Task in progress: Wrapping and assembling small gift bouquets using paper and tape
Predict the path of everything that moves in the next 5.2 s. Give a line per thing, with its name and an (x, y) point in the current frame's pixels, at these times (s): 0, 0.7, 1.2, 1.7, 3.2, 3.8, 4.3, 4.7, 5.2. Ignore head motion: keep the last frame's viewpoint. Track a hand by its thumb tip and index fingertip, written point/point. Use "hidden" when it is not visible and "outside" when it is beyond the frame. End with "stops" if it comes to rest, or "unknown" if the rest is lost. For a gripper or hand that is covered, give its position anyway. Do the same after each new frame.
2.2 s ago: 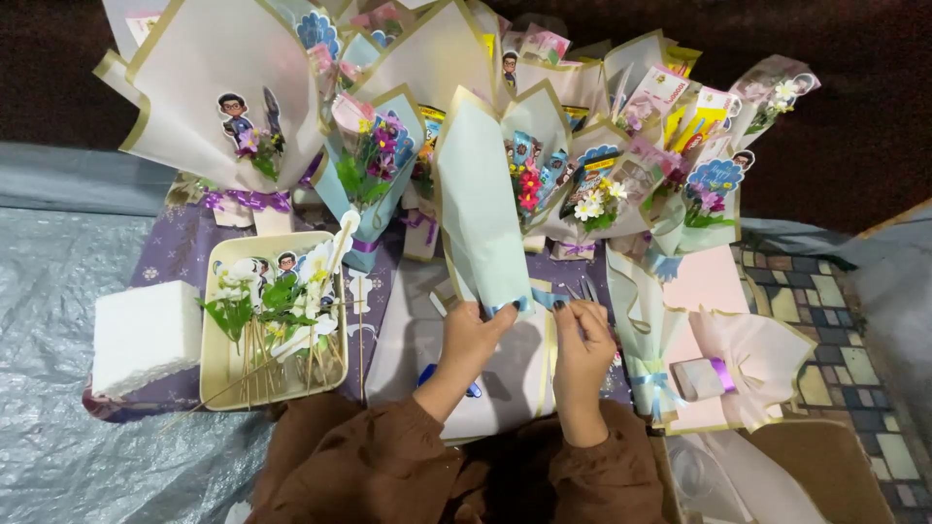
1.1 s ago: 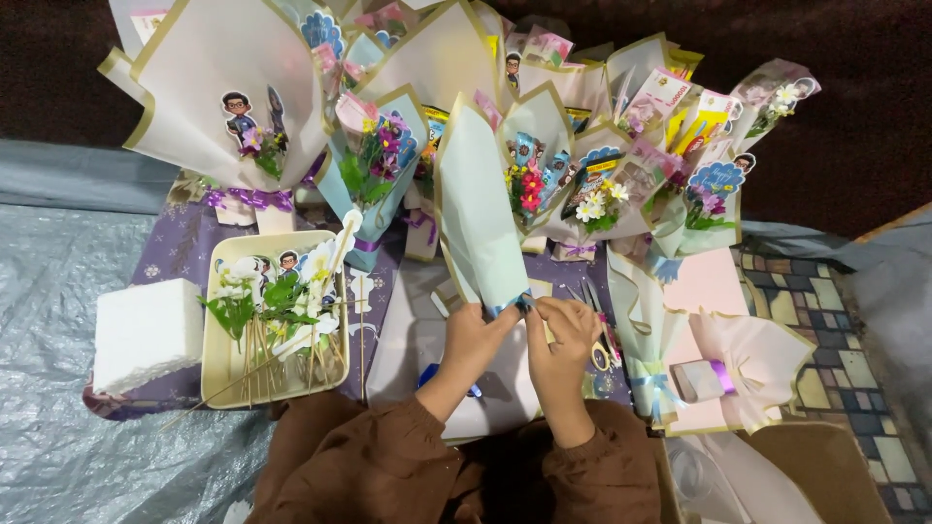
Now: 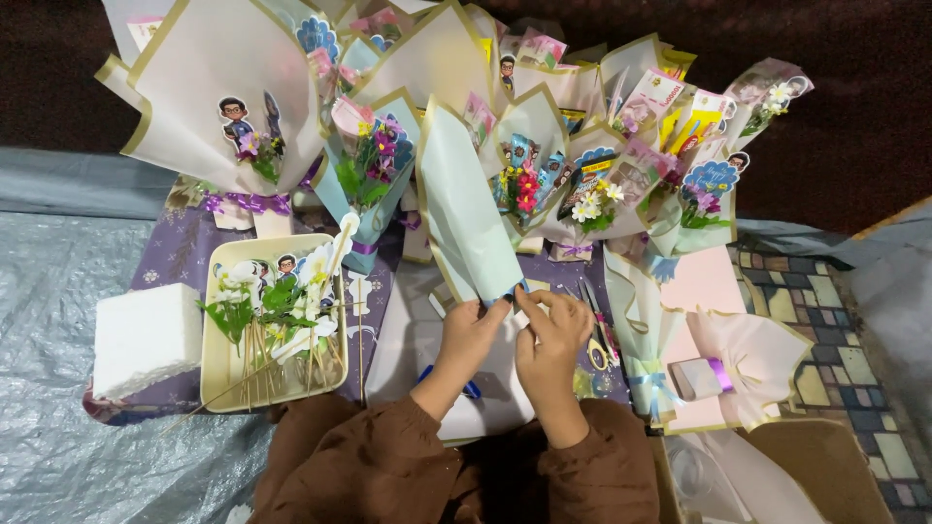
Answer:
pale blue paper bouquet cone with blue ribbon: (466, 208) (525, 212) (553, 205) (498, 211) (407, 192) (356, 182) (376, 208) (402, 220) (406, 213)
blue tape dispenser: (449, 383) (449, 383) (449, 383) (449, 383) (449, 383) (444, 379) (450, 370) (455, 366) (464, 352)
left hand: (506, 299)/(506, 309) (525, 321)/(509, 329) (516, 313)/(513, 303) (529, 318)/(512, 297) (489, 279)/(468, 266) (456, 267)/(435, 251) (458, 293)/(434, 274) (478, 306)/(457, 287) (476, 300)/(455, 287)
right hand: (530, 323)/(512, 290) (536, 323)/(536, 300) (543, 314)/(541, 296) (533, 315)/(532, 295) (535, 284)/(528, 269) (471, 393)/(474, 359) (472, 370)/(470, 366) (466, 360)/(469, 362) (481, 347)/(477, 338)

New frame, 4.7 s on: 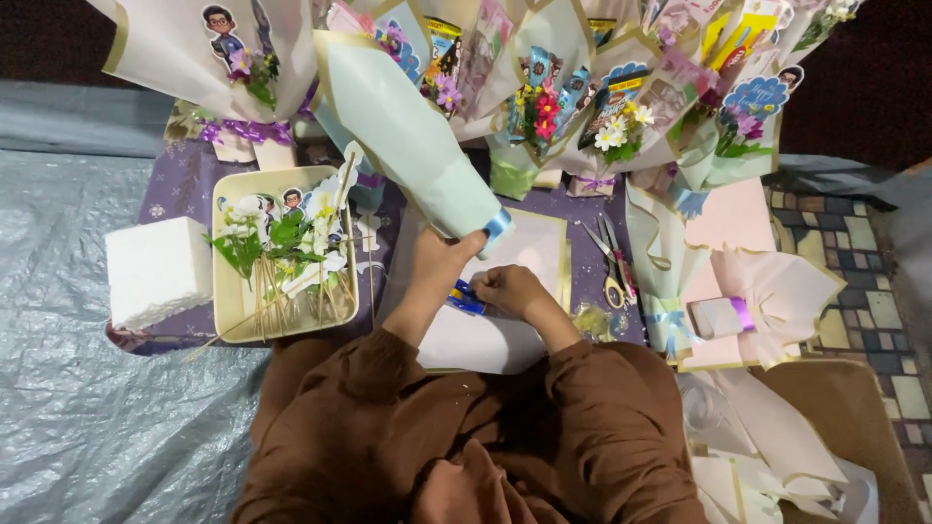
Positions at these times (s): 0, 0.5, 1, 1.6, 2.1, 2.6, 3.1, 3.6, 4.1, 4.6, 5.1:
pale blue paper bouquet cone with blue ribbon: (408, 143) (412, 134) (429, 146) (438, 159) (448, 162) (445, 162) (439, 161) stops
right hand: (476, 297)/(480, 299) (492, 282)/(488, 273) (490, 289)/(480, 283) (479, 291)/(483, 289) (476, 286)/(488, 292) (488, 287)/(497, 286) (496, 290)/(504, 290) (497, 291)/(505, 287) (489, 296)/(501, 296) (491, 296)/(499, 295) (497, 294)/(507, 293)

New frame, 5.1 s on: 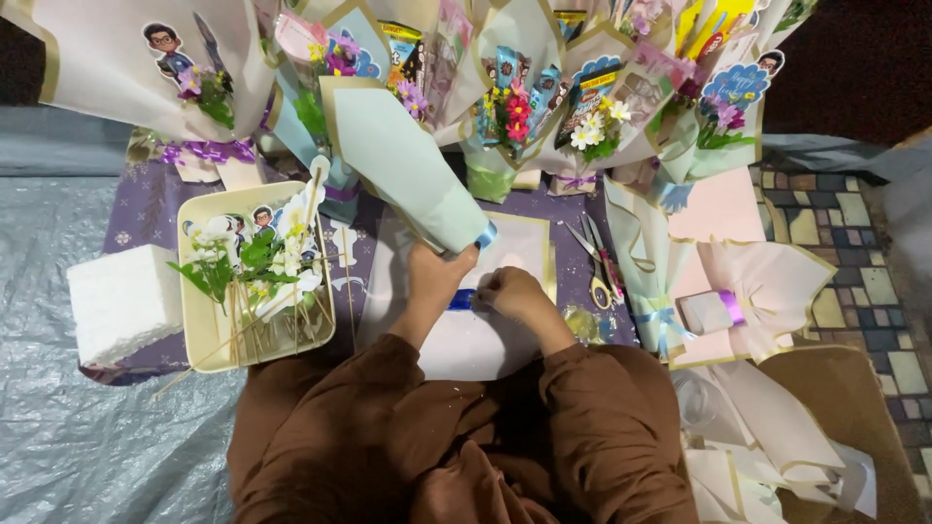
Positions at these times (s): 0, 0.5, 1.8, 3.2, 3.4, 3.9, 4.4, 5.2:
pale blue paper bouquet cone with blue ribbon: (402, 166) (394, 156) (430, 154) (419, 158) (419, 156) (436, 148) (443, 153) (456, 155)
left hand: (479, 249)/(453, 232) (474, 240)/(445, 226) (489, 250)/(467, 245) (489, 246)/(469, 247) (490, 248)/(470, 244) (494, 252)/(473, 241) (496, 256)/(476, 244) (500, 268)/(483, 254)
right hand: (479, 297)/(490, 295) (524, 250)/(518, 252) (505, 243)/(501, 248) (492, 251)/(494, 240) (493, 250)/(496, 239) (491, 254)/(506, 209) (496, 259)/(507, 211) (500, 240)/(515, 211)

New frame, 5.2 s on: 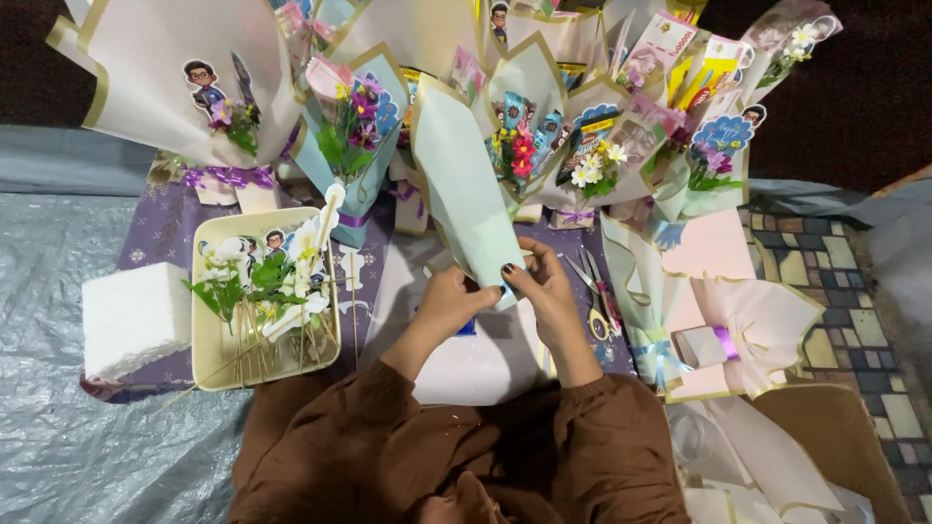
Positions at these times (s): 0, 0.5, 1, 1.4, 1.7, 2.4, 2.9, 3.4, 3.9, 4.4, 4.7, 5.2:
pale blue paper bouquet cone with blue ribbon: (465, 189) (470, 175) (507, 163) (550, 180) (562, 189) (547, 189) (540, 201) stops
left hand: (503, 295)/(487, 282) (497, 277)/(487, 271) (501, 285)/(483, 266) (503, 278)/(478, 258) (498, 273)/(483, 257) (486, 254)/(476, 247) (486, 259)/(471, 254) stops
right hand: (504, 269)/(518, 242) (506, 276)/(522, 232) (508, 276)/(525, 236) (504, 275)/(528, 235) (505, 278)/(525, 237) (479, 330)/(473, 314) (465, 322)/(475, 316) (466, 321)/(480, 315) (487, 327)/(496, 324) (483, 334)/(493, 330) (481, 334)/(491, 326) (493, 331)/(495, 328)

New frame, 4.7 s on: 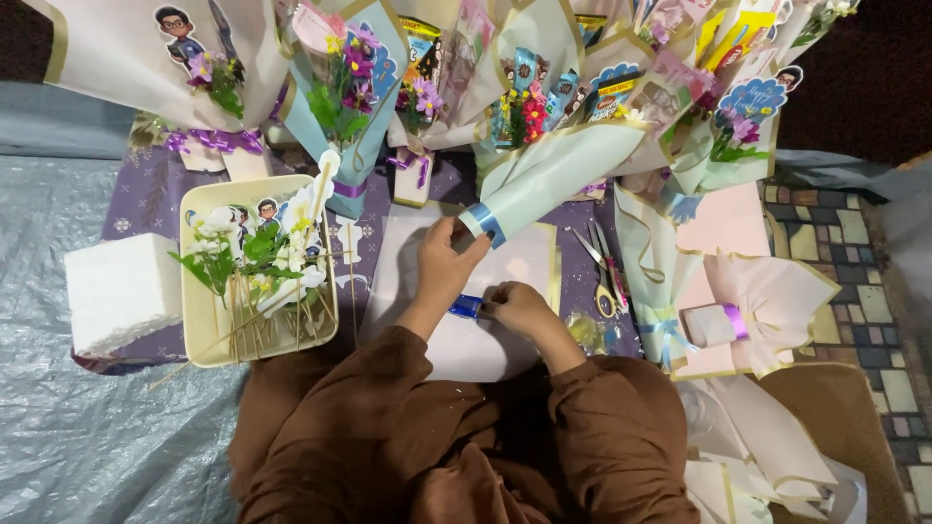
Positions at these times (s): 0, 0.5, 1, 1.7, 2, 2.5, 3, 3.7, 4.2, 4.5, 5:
pale blue paper bouquet cone with blue ribbon: (549, 179) (549, 176) (569, 194) (585, 233) (589, 232) (589, 231) (587, 230) (581, 227) (579, 224) (573, 212) (548, 170)
left hand: (488, 235)/(472, 228) (491, 235)/(472, 228) (501, 239)/(485, 237) (521, 263)/(498, 256) (524, 264)/(499, 258) (528, 268)/(500, 259) (529, 273)/(500, 259) (527, 272)/(497, 259) (526, 270)/(494, 256) (512, 256)/(486, 248) (482, 223)/(467, 225)
right hand: (484, 310)/(494, 302) (496, 307)/(499, 304) (554, 262)/(551, 253) (560, 243)/(551, 242) (547, 248)/(538, 247) (543, 245)/(536, 243) (538, 248)/(534, 243) (528, 254)/(532, 238) (527, 252)/(537, 230) (549, 247)/(547, 230) (518, 273)/(515, 273)

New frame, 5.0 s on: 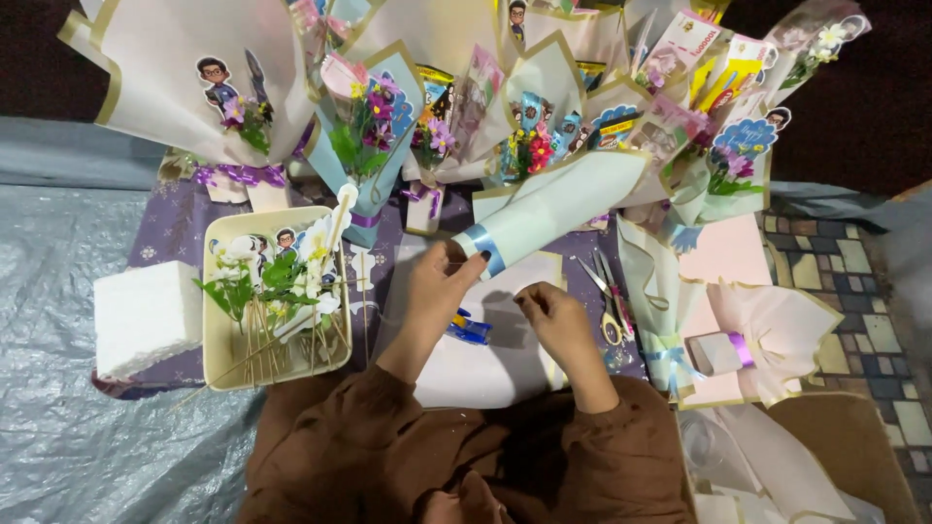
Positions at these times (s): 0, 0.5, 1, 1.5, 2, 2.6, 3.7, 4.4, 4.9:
pale blue paper bouquet cone with blue ribbon: (549, 207) (558, 226) (557, 232) (567, 232) (557, 213) (577, 201) (456, 203) (433, 199) (449, 208)
blue tape dispenser: (466, 329) (466, 329) (466, 329) (466, 329) (466, 329) (466, 329) (466, 329) (466, 329) (472, 348)
left hand: (488, 256)/(473, 257) (495, 272)/(481, 267) (504, 283)/(480, 273) (504, 279)/(480, 275) (485, 263)/(476, 266) (509, 280)/(495, 261) (515, 283)/(481, 259) (505, 276)/(472, 253) (505, 279)/(479, 259)
right hand: (522, 303)/(519, 303) (543, 291)/(514, 259) (542, 283)/(501, 259) (551, 284)/(508, 255) (542, 303)/(526, 302) (522, 285)/(521, 271) (519, 290)/(510, 263) (482, 353)/(497, 311) (486, 353)/(483, 323)

